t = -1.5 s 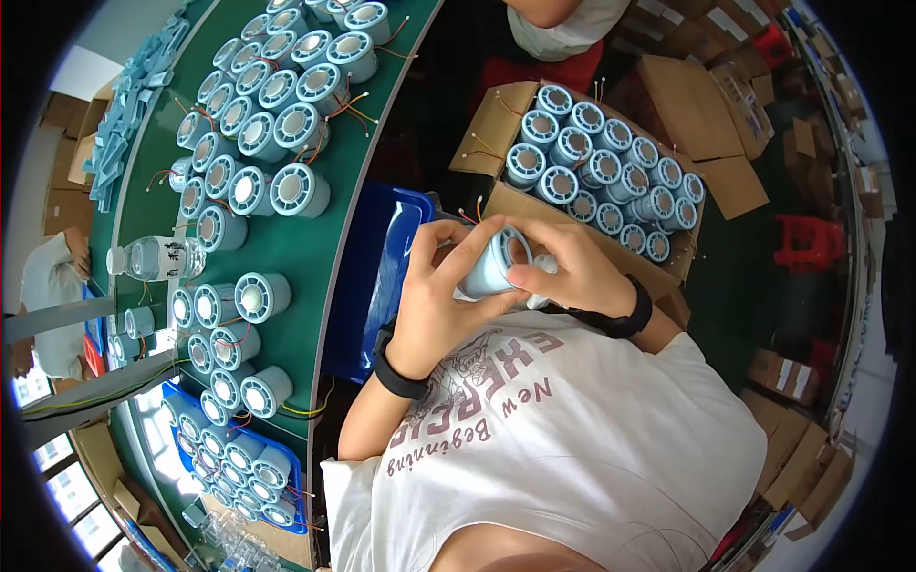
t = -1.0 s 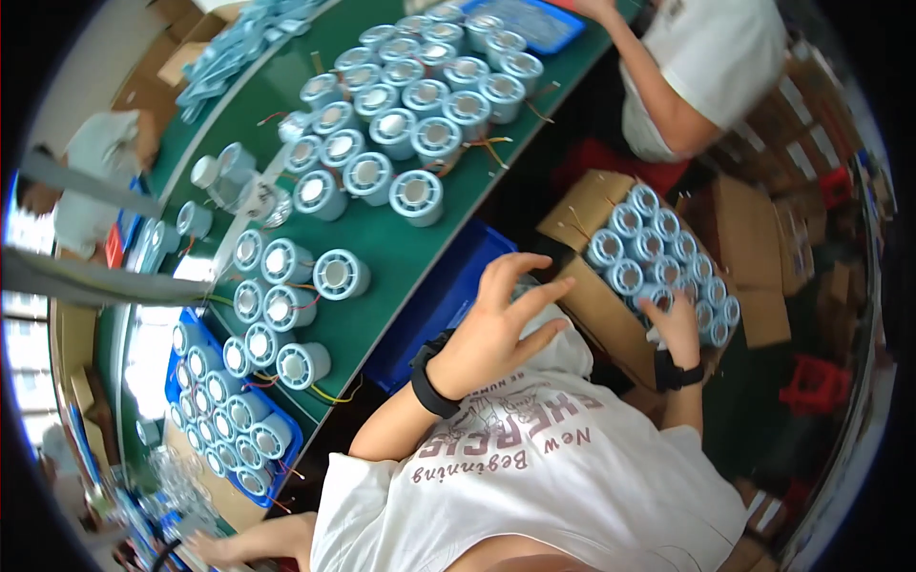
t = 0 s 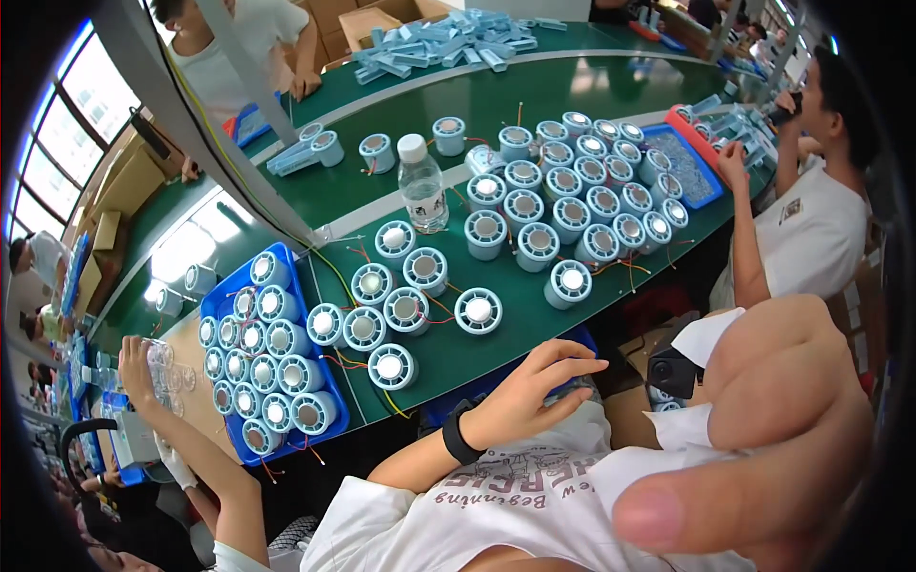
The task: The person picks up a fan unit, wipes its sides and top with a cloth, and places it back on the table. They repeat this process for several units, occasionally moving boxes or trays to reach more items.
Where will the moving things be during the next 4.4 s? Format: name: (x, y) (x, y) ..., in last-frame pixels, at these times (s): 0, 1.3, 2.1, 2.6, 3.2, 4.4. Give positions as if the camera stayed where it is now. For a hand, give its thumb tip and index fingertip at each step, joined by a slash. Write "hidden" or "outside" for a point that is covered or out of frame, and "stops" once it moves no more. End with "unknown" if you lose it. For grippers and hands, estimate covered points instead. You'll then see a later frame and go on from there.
light blue fan unit: (449, 136) (455, 100) (442, 331) (438, 345) (485, 362) (578, 406)
light blue fan unit: (376, 152) (376, 152) (463, 123) (476, 126) (583, 323) (722, 416)
white wiping cloth: (687, 408) (518, 101) (526, 123) (532, 139) (656, 304) (715, 460)
left hand: (583, 399)/(604, 366) (522, 356)/(517, 304) (476, 368)/(409, 269) (422, 377)/(447, 272) (401, 388)/(519, 297) (607, 443)/(626, 373)
right hand: (675, 486)/(663, 490) (491, 110)/(456, 82) (458, 126)/(457, 102) (478, 123)/(476, 107) (621, 348)/(579, 276) (709, 433)/(737, 409)

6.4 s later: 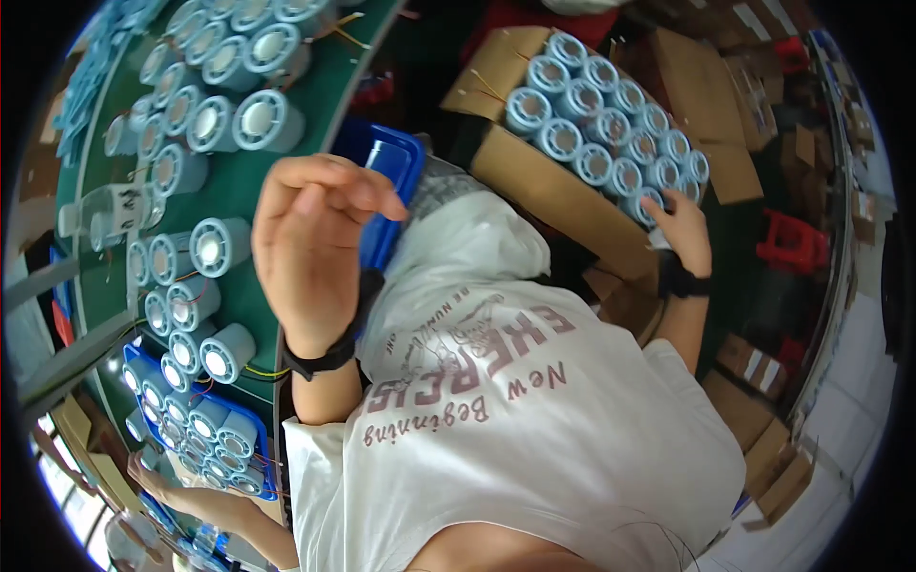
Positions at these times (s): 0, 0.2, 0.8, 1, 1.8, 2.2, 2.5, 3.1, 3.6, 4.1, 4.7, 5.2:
light blue fan unit: hidden hidden (152, 81) (156, 79) (128, 254) (187, 241) (320, 179) (677, 230) hidden hidden hidden hidden
light blue fan unit: hidden hidden (110, 179) (110, 179) (110, 179) (110, 179) (110, 179) (110, 179) (110, 179) (110, 179) outside (182, 137)
white wiping cloth: (660, 236) (681, 166) hidden hidden (98, 153) (146, 148) (380, 69) (687, 268) (577, 124) (243, 310) (232, 288) (213, 276)
left hand: (304, 195)/(346, 176) (332, 193)/(361, 179) (263, 304)/(269, 284) (244, 305)/(248, 285) (128, 316)/(135, 226) (155, 275)/(218, 191) (221, 224)/(340, 159) (299, 205)/(368, 151) (358, 212)/(372, 140) (236, 292)/(245, 240) (221, 277)/(239, 241) (145, 269)/(187, 188)
right hand: (647, 200)/(668, 183) (668, 123)/(676, 106) (157, 72)/(133, 81) (167, 73)/(144, 84) (74, 230)/(103, 182) (253, 207)/(116, 254) (431, 180)/(238, 133) (673, 243)/(686, 214) (579, 127)/(552, 80) (120, 29)/(115, 29) outside (165, 158)/(101, 171)

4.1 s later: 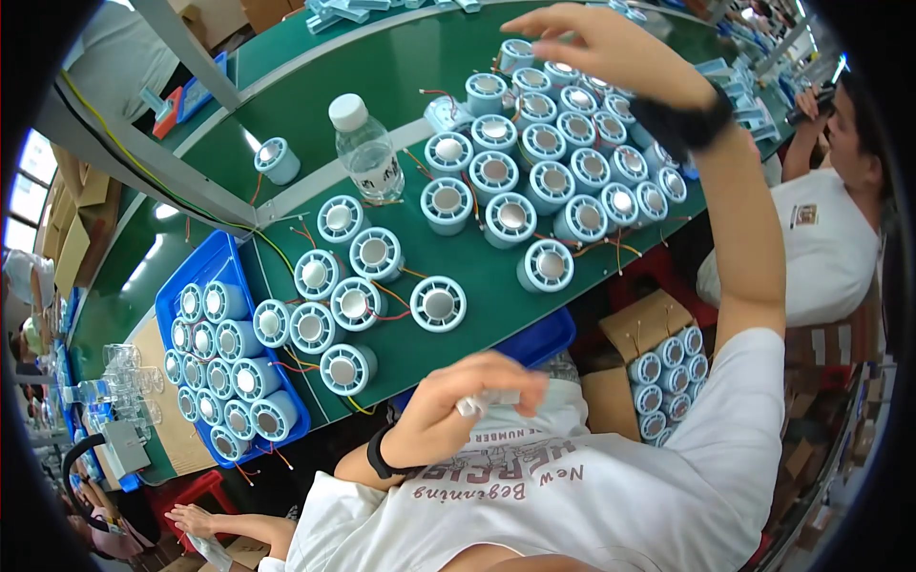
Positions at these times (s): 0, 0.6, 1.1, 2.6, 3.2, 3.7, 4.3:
light blue fan unit: (518, 57) (533, 23) (497, 235) (400, 327) stops
light blue fan unit: (276, 159) (276, 159) (276, 159) (276, 159) (422, 63) (461, 322) (482, 365)
white wiping cloth: (484, 403) (463, 370) (468, 356) (427, 400) (446, 429) (447, 398) (425, 401)
left hand: (493, 391)/(526, 366) (474, 362)/(507, 354) (440, 304)/(489, 268) (451, 386)/(438, 380) (483, 428)/(484, 403) (430, 367)/(468, 310) (455, 417)/(465, 323)
right hand: (532, 51)/(513, 31) (528, 34)/(542, 12) (552, 275)/(459, 169) (421, 258)/(403, 212) (437, 85)/(427, 47) (544, 317)/(450, 251) (564, 388)/(475, 279)

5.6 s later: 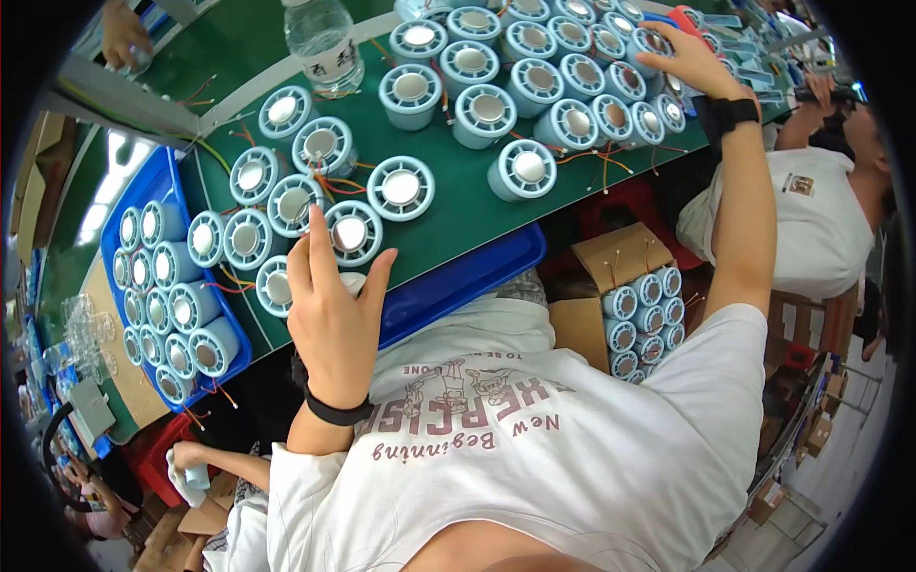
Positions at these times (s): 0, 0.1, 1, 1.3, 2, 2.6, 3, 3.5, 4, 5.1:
light blue fan unit: (351, 233) (351, 233) (485, 223) (459, 141) (419, 147) stops
light blue fan unit: (401, 187) (401, 187) (401, 187) (401, 187) (372, 272) (360, 260) (368, 277) (361, 260) (362, 264) (372, 260)
light blue fan unit: hidden hidden (273, 35) (273, 35) (273, 35) (273, 35) (273, 35) (273, 35) (273, 35) outside
white wiping cloth: (351, 283) (355, 279) (462, 272) (413, 227) (330, 303) (375, 302) (373, 301) (370, 300) (372, 303) (381, 298)
left hand: (377, 252)/(314, 204) (378, 248)/(314, 198) (502, 264)/(413, 172) (426, 218)/(370, 158) (413, 296)/(352, 222) (391, 271)/(327, 235) (403, 290)/(326, 258) (399, 270)/(322, 246) (398, 278)/(326, 252) (407, 270)/(353, 240)
right hand: (641, 57)/(641, 25) (648, 60)/(644, 26) (493, 259)/(459, 175) (466, 174)/(437, 104) (473, 184)/(444, 134) outside outside outside outside outside

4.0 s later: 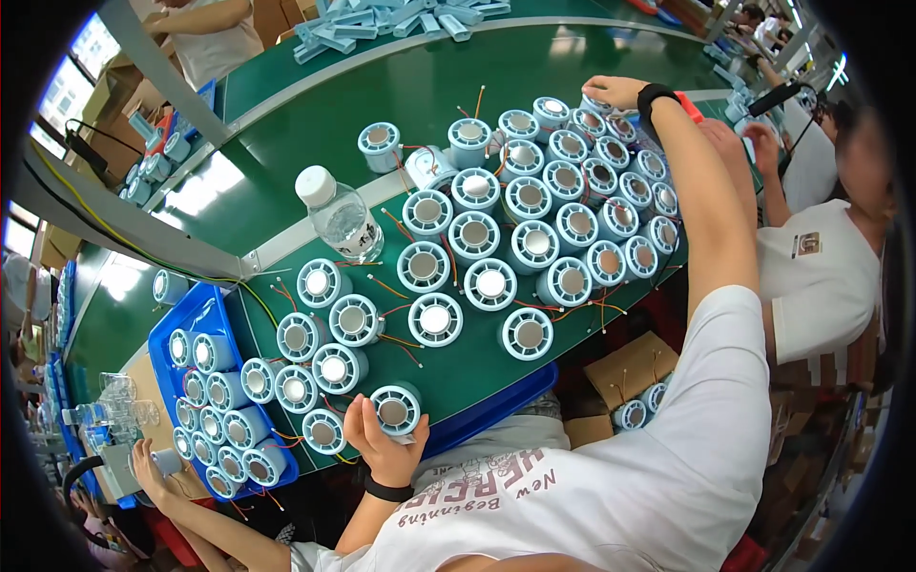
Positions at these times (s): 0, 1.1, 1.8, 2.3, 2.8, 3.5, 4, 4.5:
light blue fan unit: (394, 409) (403, 405) (402, 445) (438, 475) (453, 476) (452, 484) (465, 470) (509, 481)
light blue fan unit: (379, 144) (419, 144) (532, 197) (435, 374) hidden hidden hidden hidden
white wiping cloth: (402, 438) (410, 434) (390, 480) (386, 506) (398, 495) (391, 515) (428, 493) (463, 529)
left hand: (424, 415)/(363, 398) (432, 409)/(385, 389) (442, 459)/(366, 413) (402, 552)/(399, 418) (462, 517)/(412, 429) (463, 524)/(405, 457) (481, 535)/(449, 410) outside/(474, 451)
right hand: (580, 93)/(583, 90) (464, 170)/(385, 96) (545, 206)/(521, 138) (475, 500)/(431, 438) (468, 507)/(450, 447) (494, 510)/(447, 448) (482, 496)/(489, 477) (490, 520)/(507, 485)

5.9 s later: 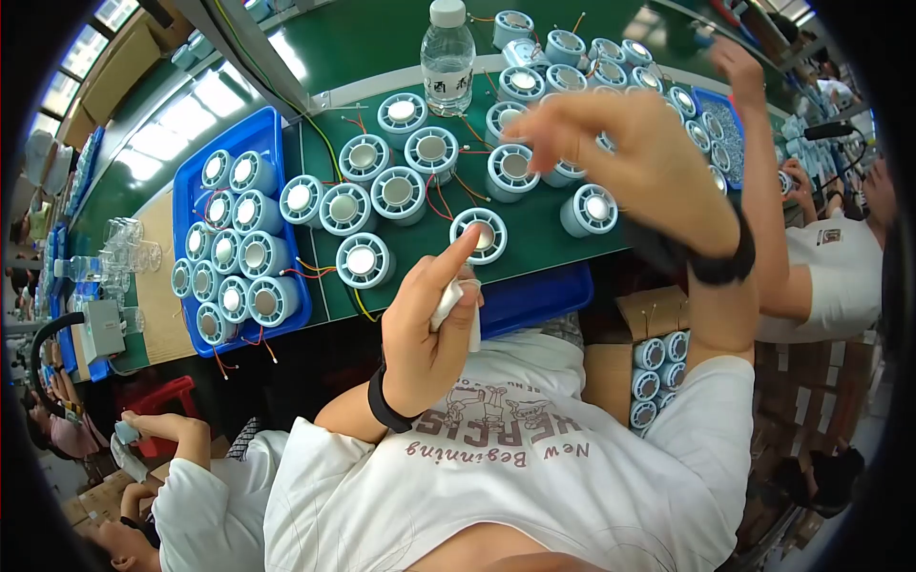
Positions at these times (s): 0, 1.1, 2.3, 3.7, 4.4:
light blue fan unit: (478, 236) (478, 236) (488, 231) (386, 260) (385, 261)
white wiping cloth: (457, 305) (471, 238) outside hidden (443, 14)
clear plastic bottle with white cap: (448, 60) (448, 60) (448, 60) (351, 67) (323, 121)
left hand: (491, 308)/(478, 239) (432, 265)/(436, 222) (493, 263)/(508, 209) (437, 307)/(324, 249) (437, 297)/(336, 224)
right hand: (535, 144)/(526, 143) (509, 177)/(496, 197) outside outside (388, 32)/outside

